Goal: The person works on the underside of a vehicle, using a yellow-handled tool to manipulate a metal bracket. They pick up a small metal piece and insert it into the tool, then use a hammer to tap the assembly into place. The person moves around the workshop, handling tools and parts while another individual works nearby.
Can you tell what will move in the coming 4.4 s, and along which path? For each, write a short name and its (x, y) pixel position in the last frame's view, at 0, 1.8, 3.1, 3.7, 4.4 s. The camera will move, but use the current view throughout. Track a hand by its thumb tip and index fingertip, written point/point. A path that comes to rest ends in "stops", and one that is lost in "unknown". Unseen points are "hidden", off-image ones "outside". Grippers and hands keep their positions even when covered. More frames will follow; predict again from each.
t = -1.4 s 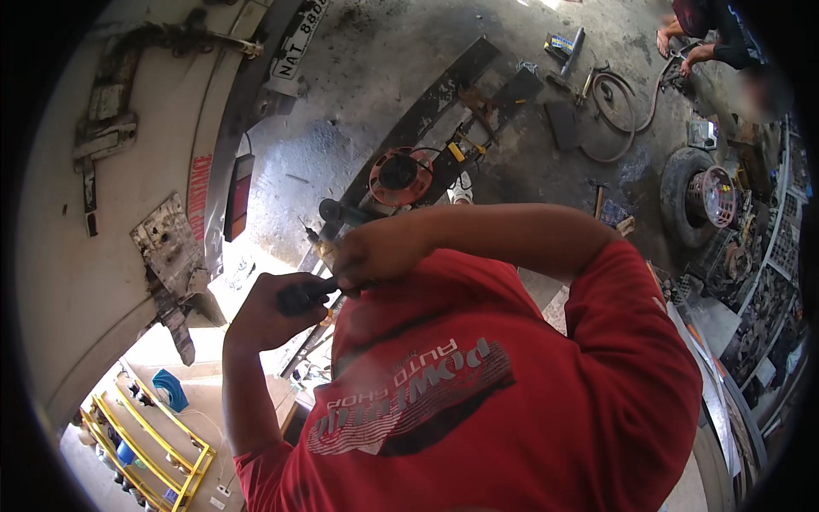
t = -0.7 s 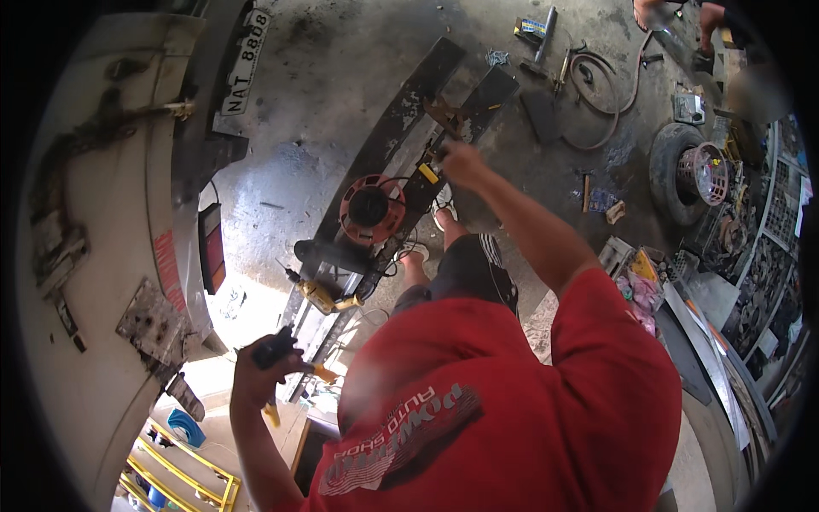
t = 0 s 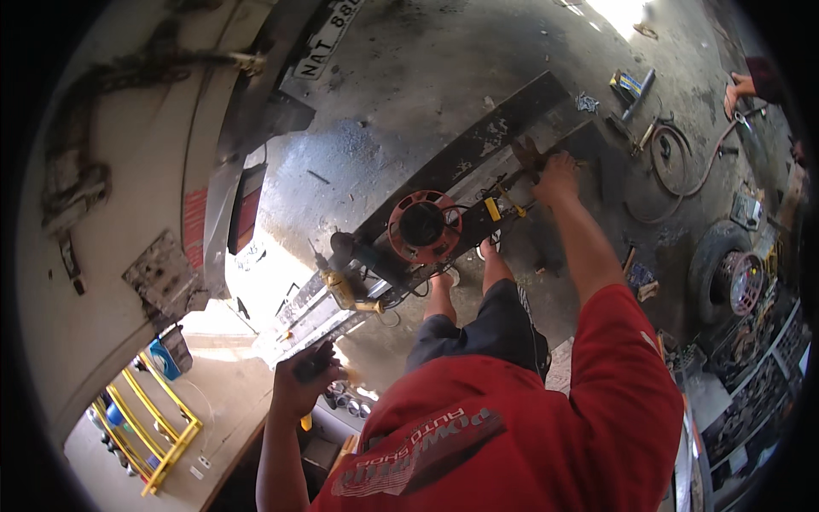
hand rivet gun with yellow handles: (316, 365) (279, 473) (324, 441) (268, 447) (309, 430)
rusty locking pliers: (531, 159) (257, 461) (323, 443) (251, 435) (320, 358)
left hand: (333, 369)/(325, 352) (248, 471)/(259, 454) (329, 461)/(329, 429) (246, 449)/(266, 440) (289, 413)/(320, 426)
right hand: (534, 179)/(551, 156) (279, 453)/(241, 452) (363, 446)/(335, 426) (284, 428)/(243, 430) (353, 363)/(326, 341)

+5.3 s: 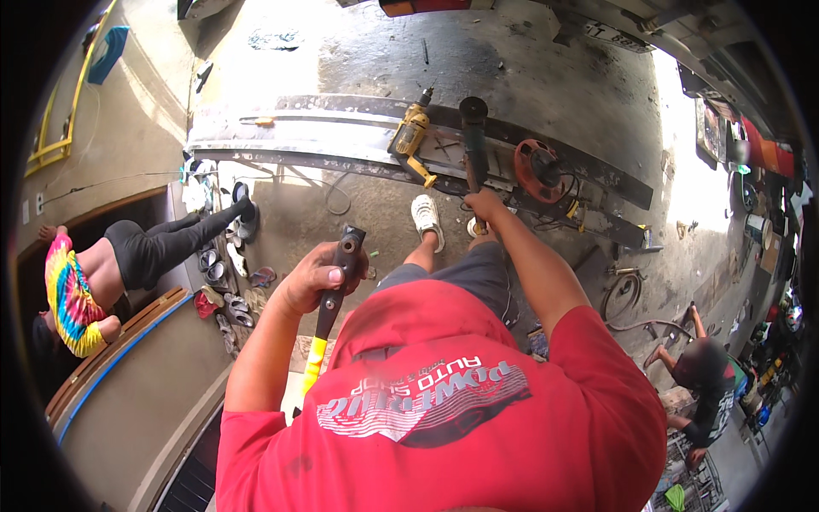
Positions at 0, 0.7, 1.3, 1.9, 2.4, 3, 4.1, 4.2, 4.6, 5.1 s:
hand rivet gun with yellow handles: (334, 294) (333, 303) (327, 340) (329, 388) (325, 380) (323, 361) (293, 279) (289, 276) (299, 274) (296, 270)
rusty locking pliers: (472, 179) (462, 175) (461, 169) (460, 174) (459, 160) (354, 139) stops
small silver blind rivet: hidden hidden hidden hidden hidden hidden hidden hidden (336, 179) (280, 253)
left hand: (336, 276)/(362, 270) (346, 321)/(354, 283) (330, 352)/(345, 323) (329, 404)/(351, 376) (326, 394)/(348, 365) (330, 370)/(331, 338) (304, 286)/(295, 255) (301, 281)/(292, 256) (307, 269)/(292, 261) (306, 267)/(286, 252)
right hand: (465, 200)/(470, 205) (455, 182)/(457, 184) (463, 175)/(465, 183) (467, 182)/(466, 188) (467, 168)/(462, 176) (372, 144)/(369, 120) (431, 172)/(429, 167) (425, 164)/(423, 160) (337, 179)/(336, 174) (285, 249)/(281, 243)

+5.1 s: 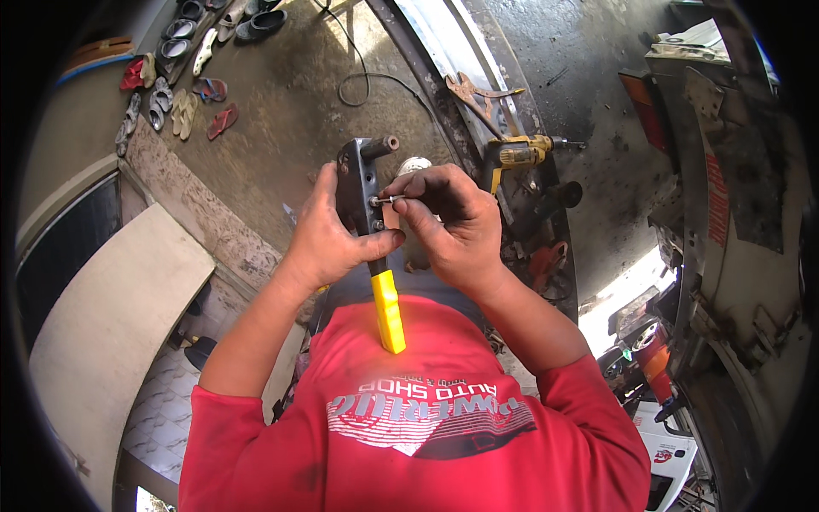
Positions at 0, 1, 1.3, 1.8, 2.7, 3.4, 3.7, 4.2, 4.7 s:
hand rivet gun with yellow handles: (366, 218) (370, 232) (378, 232) (391, 238) (427, 232) (449, 242) (466, 252) (505, 280) (498, 304)
small silver blind rivet: (390, 200) (395, 244) (404, 248) (442, 255) (443, 253) (476, 275) (490, 285) (515, 302) hidden
left hand: (397, 239)/(361, 171) (400, 255)/(357, 174) (401, 260)/(362, 179) (420, 271)/(378, 183) (433, 292)/(412, 173) (450, 304)/(439, 177) (461, 312)/(463, 185) (494, 338)/(518, 216) (452, 370)/(516, 269)
right hand: (405, 203)/(407, 190) (413, 252)/(419, 240) (412, 254)/(417, 243) (450, 247)/(453, 239) (449, 261)/(456, 251) (467, 279)/(477, 264) (480, 288)/(492, 274) (515, 310)/(526, 294) (523, 340)/(536, 344)

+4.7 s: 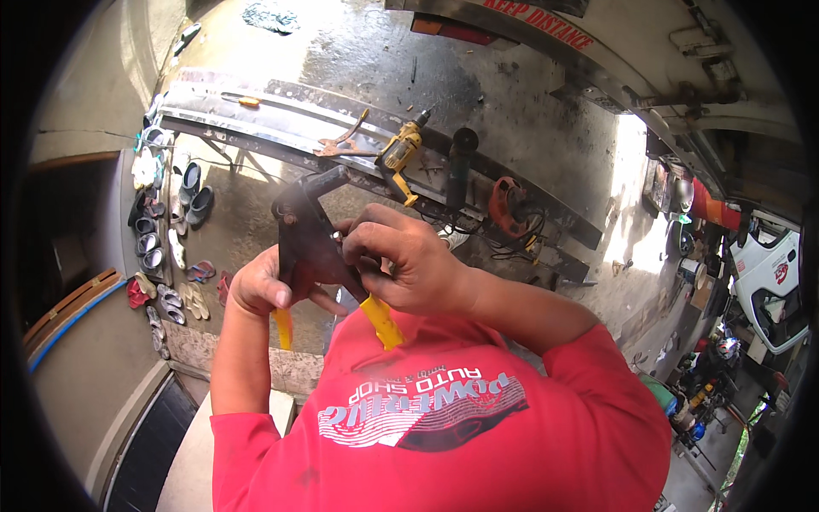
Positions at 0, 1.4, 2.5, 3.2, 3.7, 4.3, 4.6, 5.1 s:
hand rivet gun with yellow handles: (320, 253) (254, 278) (240, 320) (253, 290) (279, 269) (318, 239) (367, 309) (344, 328)
small silver blind rivet: hidden (280, 225) (252, 263) hidden hidden hidden hidden (349, 339)
left hand: (286, 300)/(347, 227) (241, 298)/(264, 294) (234, 360)/(274, 308) (252, 337)/(290, 283) (352, 237)/(379, 189) (324, 305)/(356, 246) (375, 365)/(394, 303) (367, 360)/(357, 312)
right hand: (365, 264)/(353, 257) (295, 220)/(295, 217) (266, 261)/(270, 259) (298, 245)/(314, 213) (341, 178)/(356, 168) (428, 231)/(433, 213) (383, 348)/(373, 335) (368, 345)/(352, 333)

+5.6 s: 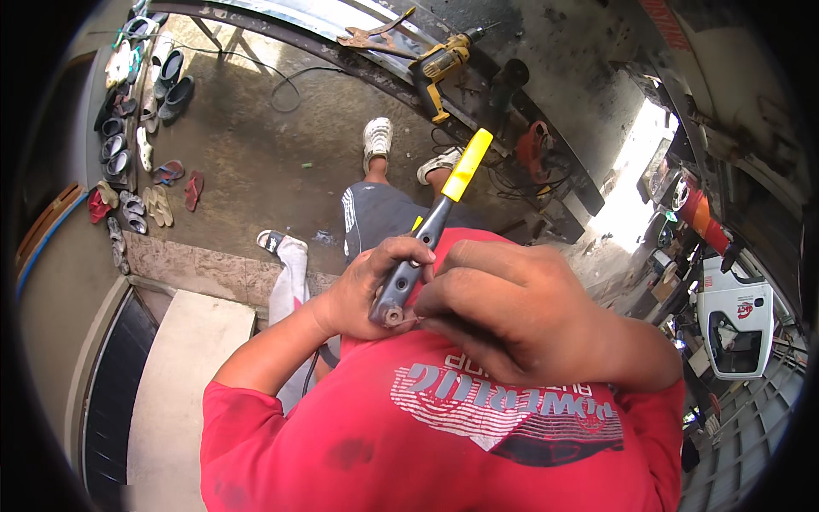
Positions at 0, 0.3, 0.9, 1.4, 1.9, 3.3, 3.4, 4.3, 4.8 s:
hand rivet gun with yellow handles: (408, 271) (412, 267) (427, 250) (416, 266) (419, 265) (387, 218) (387, 219) (440, 161) (562, 157)
small silver blind rivet: (412, 319) hidden hidden hidden (443, 279) (500, 225) (496, 228) (551, 217) hidden
left hand: (417, 317)/(430, 257) (419, 317)/(430, 255) (424, 321)/(435, 258) (417, 306)/(438, 246) (422, 302)/(444, 243) (418, 240)/(392, 213) (417, 241)/(391, 215) (472, 210)/(458, 120) (585, 213)/(585, 124)
right hand: (444, 326)/(432, 306) (455, 324)/(431, 294) (449, 328)/(432, 303) (440, 305)/(443, 282) (463, 283)/(458, 269) (503, 210)/(481, 199) (498, 216)/(476, 206) (546, 231)/(554, 203) (606, 211)/(624, 193)

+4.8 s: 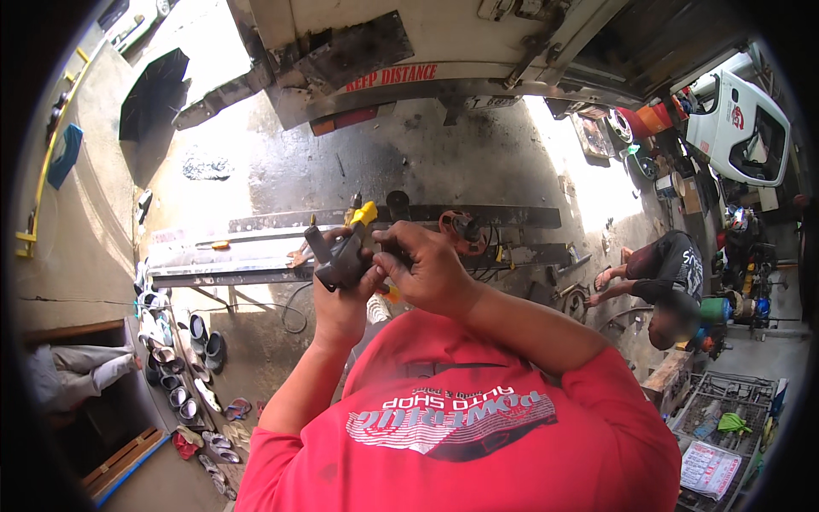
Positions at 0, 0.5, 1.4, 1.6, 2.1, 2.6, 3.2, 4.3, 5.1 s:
hand rivet gun with yellow handles: (344, 260) (339, 254) (360, 207) (360, 207) (362, 198) (345, 208) (341, 221) (402, 142) (376, 163)
small silver blind rivet: hidden hidden hidden hidden hidden hidden hidden (511, 62) (404, 117)
left hand: (384, 268)/(348, 232) (371, 270)/(347, 234) (388, 210)/(367, 196) (388, 212)/(366, 199) (387, 202)/(363, 188) (373, 212)/(348, 199) (370, 223)/(340, 212) (436, 164)/(410, 137) (403, 184)/(379, 141)
right hand: (384, 258)/(381, 241) (383, 258)/(382, 256) (514, 89)/(512, 83) (542, 63)/(540, 61) (539, 53)/(535, 52) (611, 40)/(608, 41) (530, 4)/(535, 10) (515, 51)/(502, 42) (414, 111)/(408, 102)

